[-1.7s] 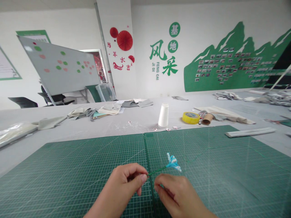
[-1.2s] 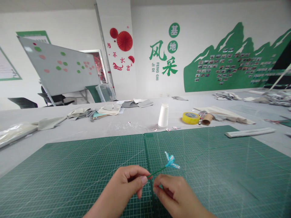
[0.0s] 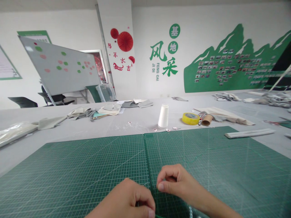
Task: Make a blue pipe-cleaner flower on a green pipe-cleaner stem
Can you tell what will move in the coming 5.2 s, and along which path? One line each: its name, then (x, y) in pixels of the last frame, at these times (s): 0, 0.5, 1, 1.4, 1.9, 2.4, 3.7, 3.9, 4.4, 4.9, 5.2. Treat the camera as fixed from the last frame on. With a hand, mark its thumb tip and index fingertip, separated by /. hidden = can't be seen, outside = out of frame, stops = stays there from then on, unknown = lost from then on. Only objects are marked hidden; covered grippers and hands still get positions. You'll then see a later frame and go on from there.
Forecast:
blue flower with green stem: (191, 213) (175, 211) (166, 173) (165, 165) (174, 174) (193, 212) (165, 166) (168, 167) (184, 194) (187, 216) (174, 216)
left hand: (148, 217)/outside (145, 205)/outside (141, 178)/(140, 193) (143, 174)/(141, 185) (149, 185)/(147, 193) (148, 217)/outside (141, 175)/(141, 184) (145, 179)/(143, 185) (150, 198)/(151, 206) outside (140, 204)/outside
right hand: (156, 187)/(160, 192) (158, 186)/(161, 197) (162, 196)/(160, 207) (162, 194)/(158, 207) (156, 188)/(153, 196) (153, 188)/(154, 194) (161, 194)/(159, 209) (156, 191)/(153, 204) (152, 186)/(154, 194) (154, 194)/(157, 200) (156, 190)/(157, 202)

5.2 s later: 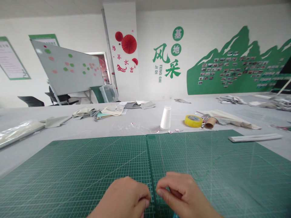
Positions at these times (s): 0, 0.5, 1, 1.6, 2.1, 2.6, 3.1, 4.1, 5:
blue flower with green stem: (176, 216) (168, 176) (169, 163) (184, 190) (197, 216) (181, 189) (171, 171) (188, 195) hidden
left hand: (142, 202)/outside (141, 181)/(141, 197) (148, 174)/(146, 183) (152, 194)/(152, 202) (148, 217)/outside (145, 207)/outside (145, 177)/(144, 194) (154, 195)/(153, 205) (144, 206)/outside
right hand: (158, 189)/(159, 201) (162, 196)/(161, 209) (164, 191)/(159, 201) (158, 185)/(157, 196) (154, 192)/(155, 200) (160, 189)/(160, 201) (163, 193)/(159, 202) (156, 179)/(159, 186) (160, 190)/(160, 199)

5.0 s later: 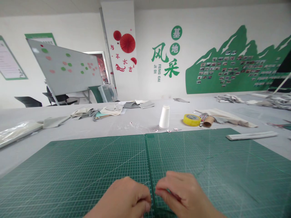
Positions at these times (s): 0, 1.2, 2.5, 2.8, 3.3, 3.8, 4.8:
blue flower with green stem: hidden (165, 157) (189, 215) (179, 215) (166, 176) (164, 161) (188, 212)
left hand: (142, 204)/outside (143, 170)/(142, 181) (146, 216)/outside (142, 210)/outside (139, 180)/(137, 200) (141, 172)/(141, 184) (150, 207)/outside
right hand: (158, 188)/(158, 197) (162, 187)/(157, 198) (157, 189)/(159, 195) (157, 187)/(159, 196) (159, 193)/(157, 203) (161, 190)/(157, 201) (153, 186)/(156, 191)

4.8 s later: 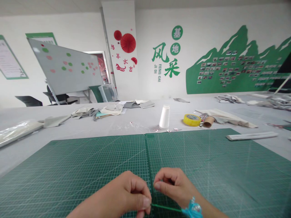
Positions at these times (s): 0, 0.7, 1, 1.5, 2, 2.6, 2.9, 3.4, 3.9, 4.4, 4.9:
blue flower with green stem: (187, 211) (174, 186) (170, 179) (165, 168) (170, 163) (194, 217) (179, 216) (166, 181) (164, 166) (166, 161) (187, 210)
left hand: (149, 205)/(148, 217) (142, 211)/outside (140, 193)/(138, 210) (141, 175)/(139, 191) (146, 174)/(144, 184) (144, 214)/outside (138, 212)/outside (139, 187)/(134, 207) (138, 173)/(136, 190) (142, 171)/(139, 188) (148, 204)/(148, 217)
right hand: (153, 185)/(156, 190) (156, 193)/(157, 203) (155, 198)/(156, 208) (162, 196)/(160, 209) (153, 186)/(157, 195) (152, 192)/(156, 197) (154, 189)/(155, 197) (157, 198)/(154, 208) (158, 196)/(156, 208) (154, 192)/(159, 202) (152, 185)/(157, 191)

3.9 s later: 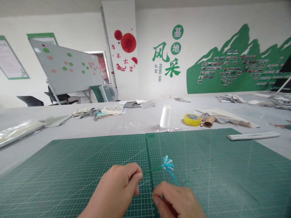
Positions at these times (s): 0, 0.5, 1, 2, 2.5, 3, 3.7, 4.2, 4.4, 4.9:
blue flower with green stem: (165, 166) (167, 161) (188, 210) (166, 178) (166, 163) (178, 174) (175, 177) (173, 179) (172, 180) (165, 164)
left hand: (139, 173)/(136, 190) (142, 171)/(140, 188) (148, 203)/(148, 217) (139, 180)/(135, 201) (141, 172)/(138, 190) (148, 182)/(147, 195) outside (139, 208)/outside (140, 187)/(138, 206) (141, 172)/(139, 189)
right hand: (158, 196)/(157, 208) (155, 192)/(160, 202) (153, 184)/(157, 191) unknown

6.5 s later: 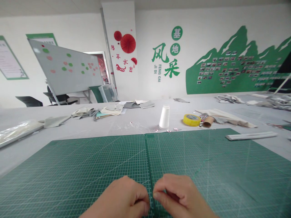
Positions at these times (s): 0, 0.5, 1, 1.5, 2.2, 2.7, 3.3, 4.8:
blue flower with green stem: hidden (166, 171) (166, 168) (152, 146) (168, 163) (170, 166) (168, 164) (165, 163)
left hand: (141, 209)/outside (142, 178)/(140, 190) (146, 176)/(143, 186) (136, 156)/(136, 165) (153, 175)/(155, 185) (152, 178)/(154, 188) (151, 177)/(153, 186) (148, 176)/(153, 180)
right hand: (154, 194)/(156, 205) (160, 193)/(159, 209) (160, 188)/(160, 203) (161, 187)/(164, 191) (158, 172)/(158, 169) (158, 173)/(158, 173) (159, 169)/(158, 169) (174, 158)/(173, 159)

